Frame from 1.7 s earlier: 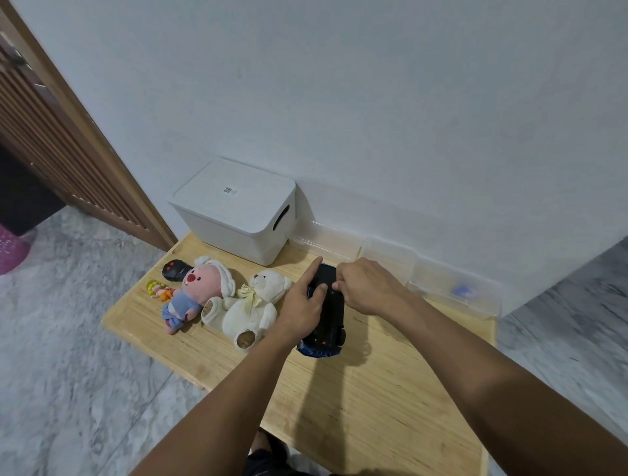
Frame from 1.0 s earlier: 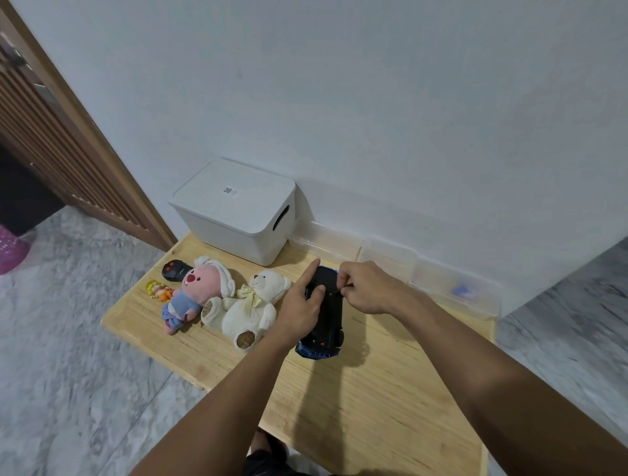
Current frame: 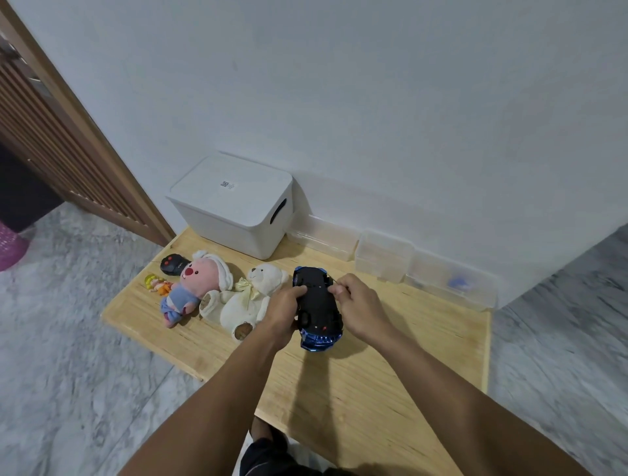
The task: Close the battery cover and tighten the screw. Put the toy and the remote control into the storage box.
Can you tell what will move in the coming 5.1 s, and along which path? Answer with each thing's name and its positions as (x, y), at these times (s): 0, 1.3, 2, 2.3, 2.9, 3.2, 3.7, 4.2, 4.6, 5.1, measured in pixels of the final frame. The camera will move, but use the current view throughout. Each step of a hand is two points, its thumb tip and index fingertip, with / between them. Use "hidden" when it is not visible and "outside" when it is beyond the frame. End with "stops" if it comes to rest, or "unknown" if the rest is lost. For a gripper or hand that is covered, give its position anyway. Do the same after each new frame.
blue toy car: (317, 308) (323, 310) (333, 325) stops
small screwdriver: hidden (354, 282) (377, 308) (374, 317) (372, 313) hidden hidden hidden (328, 245) (329, 249)
left hand: (306, 290)/(314, 289) (325, 296)/(323, 304) (326, 311)/(336, 313) (325, 319)/(336, 318) (321, 314)/(330, 309) (316, 315)/(327, 308) (316, 317)/(328, 308) (316, 297)/(319, 284) (307, 239)/(312, 236) (308, 212)/(301, 227)
right hand: (338, 285)/(331, 292) (341, 287)/(335, 295) (352, 327)/(363, 323) (346, 329)/(361, 328) (361, 326)/(364, 324) (357, 311)/(356, 313) (351, 320)/(347, 321) (356, 295)/(348, 299) (335, 269)/(335, 268) (337, 265)/(339, 251)

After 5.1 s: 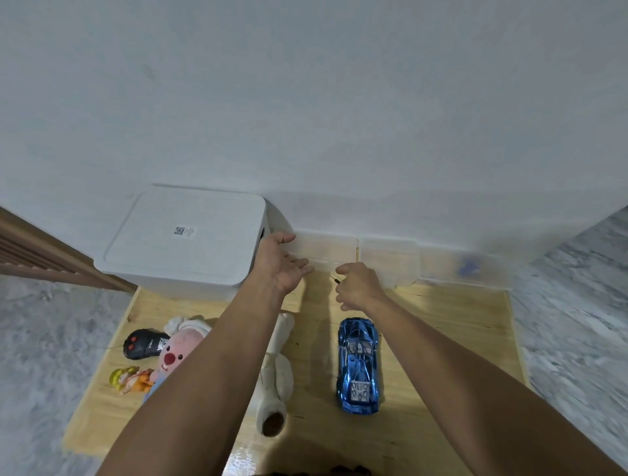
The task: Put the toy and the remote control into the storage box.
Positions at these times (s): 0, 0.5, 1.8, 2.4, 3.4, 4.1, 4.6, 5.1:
small screwdriver: (336, 279) (333, 267) (329, 251) stops
left hand: (299, 242)/(290, 255) (299, 224)/(293, 240) (291, 270)/(289, 259) (283, 268)/(289, 249) (308, 287)/(338, 251) (312, 285)/(337, 253) stops
right hand: (344, 288)/(338, 268) (345, 275)/(335, 261) (347, 267)/(339, 262) (358, 307)/(349, 300) (402, 302)/(393, 271) (414, 283)/(432, 255) (447, 291)/(445, 271) (460, 298)/(458, 293)

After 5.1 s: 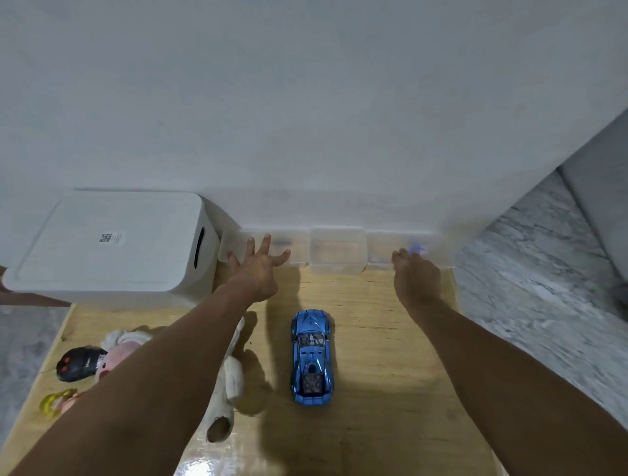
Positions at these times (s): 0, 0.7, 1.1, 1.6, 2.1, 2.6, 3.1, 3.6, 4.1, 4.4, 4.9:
white storage box lid: (110, 238) (110, 238) (117, 239) (114, 234) (95, 215) (229, 238) (407, 325) (415, 367) (415, 374) (414, 354) (414, 354)
left hand: (262, 281)/(288, 246) (192, 231)/(196, 214) (37, 268)/(18, 274) (30, 280)/(20, 272) outside (135, 271)/(121, 279) (339, 363)/(332, 372) (373, 425)/(353, 408) (364, 422)/(359, 420) (280, 390)/(273, 388) (123, 370)/(116, 337)
right hand: (406, 280)/(404, 275) (268, 252)/(261, 242) (164, 274)/(188, 267) (165, 274)/(177, 268) (143, 243)/(163, 233) (305, 282)/(309, 280) (496, 383)/(501, 385) (504, 429)/(506, 422) (479, 396)/(487, 403) (373, 379)/(386, 375) (210, 369)/(229, 357)

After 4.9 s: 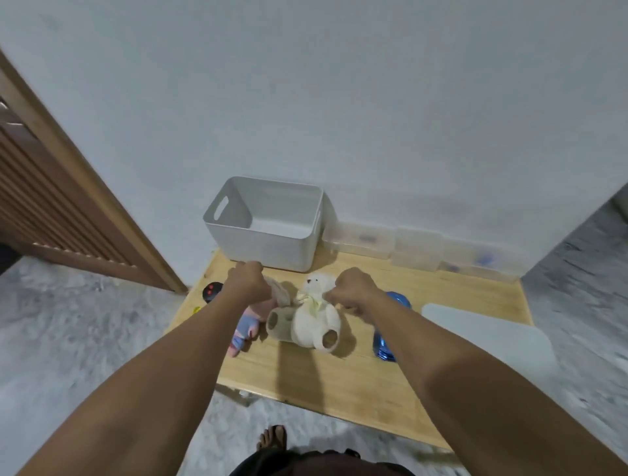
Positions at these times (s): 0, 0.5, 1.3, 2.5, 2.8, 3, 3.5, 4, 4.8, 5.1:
pink plush toy in blue outfit: (253, 316) (256, 308) (237, 174) (251, 218) (240, 217) stops
white teddy bear: (311, 316) (311, 315) (285, 173) (284, 230) (288, 224) stops
black remote control with red buttons: (213, 292) (213, 292) (213, 292) (213, 292) (213, 292) (213, 292) (217, 290) (217, 289) (245, 188) (278, 212)
small yellow and orange doll: (197, 310) (197, 310) (197, 310) (197, 310) (197, 310) (197, 310) (197, 310) (220, 325) (203, 203) (224, 182)
left hand: (264, 289)/(258, 270) (271, 304)/(268, 278) (252, 169)/(239, 148) (258, 219)/(249, 213) (239, 197)/(237, 190) (210, 198)/(208, 196) (201, 315)/(209, 308) (208, 327)/(212, 323) (202, 208)/(201, 206) (217, 177)/(225, 182)
right hand: (325, 299)/(337, 296) (303, 299)/(321, 272) (281, 162)/(308, 128) (280, 228)/(302, 212) (270, 212)/(275, 203) (240, 212)/(240, 210) (229, 289)/(230, 280) (228, 297)/(223, 284) (250, 206)/(253, 182) (280, 219)/(286, 205)

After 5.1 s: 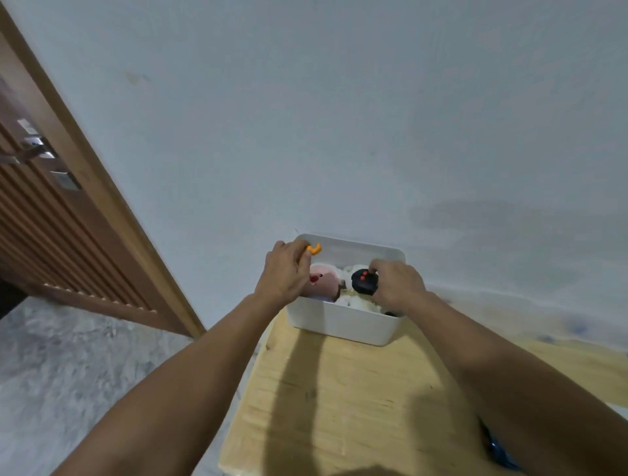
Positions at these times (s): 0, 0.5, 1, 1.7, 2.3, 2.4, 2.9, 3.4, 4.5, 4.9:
white storage box lid: (609, 426) (609, 426) (609, 426) (609, 426) (609, 426) (609, 426) (609, 426) (609, 426) outside (627, 401)
black remote control with red buttons: (366, 282) (361, 301) (363, 299) (363, 300) (363, 298) (363, 298) (372, 301) stops
small yellow and orange doll: (311, 250) (332, 260) (345, 276) (346, 282) stops
left hand: (306, 247)/(310, 249) (321, 264)/(332, 256) (336, 286)/(341, 286) (340, 288)/(352, 282) (334, 280)/(337, 269) (334, 277)/(335, 266) (355, 255)/(355, 245) (501, 330)/(492, 317) outside/(565, 432) (564, 394)/(537, 387)
right hand: (369, 290)/(371, 272) (375, 302)/(361, 290) (378, 303)/(366, 289) (378, 300)/(366, 289) (381, 300)/(368, 283) (382, 301)/(369, 282) (417, 269)/(396, 267) (580, 362)/(556, 357) outside outside

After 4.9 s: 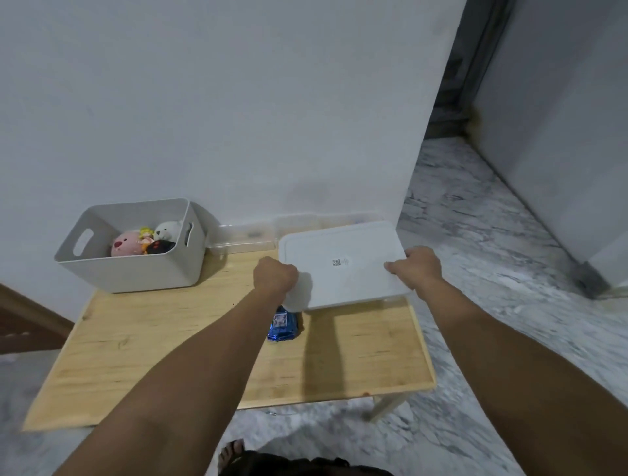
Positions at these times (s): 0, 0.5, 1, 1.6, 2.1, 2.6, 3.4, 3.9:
white storage box lid: (341, 264) (224, 222) (133, 220) (123, 225) (130, 228) (132, 230) (133, 230) (123, 229)
left hand: (291, 272)/(281, 274) (166, 228)/(155, 232) (70, 230)/(64, 232) (68, 236)/(52, 233) (88, 229)/(86, 217) (107, 228)/(102, 209) (104, 226)/(102, 213) (115, 250)/(105, 224)
right hand: (385, 265)/(396, 266) (265, 220)/(283, 220) (169, 225)/(188, 220) (168, 232)/(173, 225) (156, 218)/(173, 201) (132, 225)/(163, 203) (171, 217)/(179, 207) (126, 263)/(166, 219)

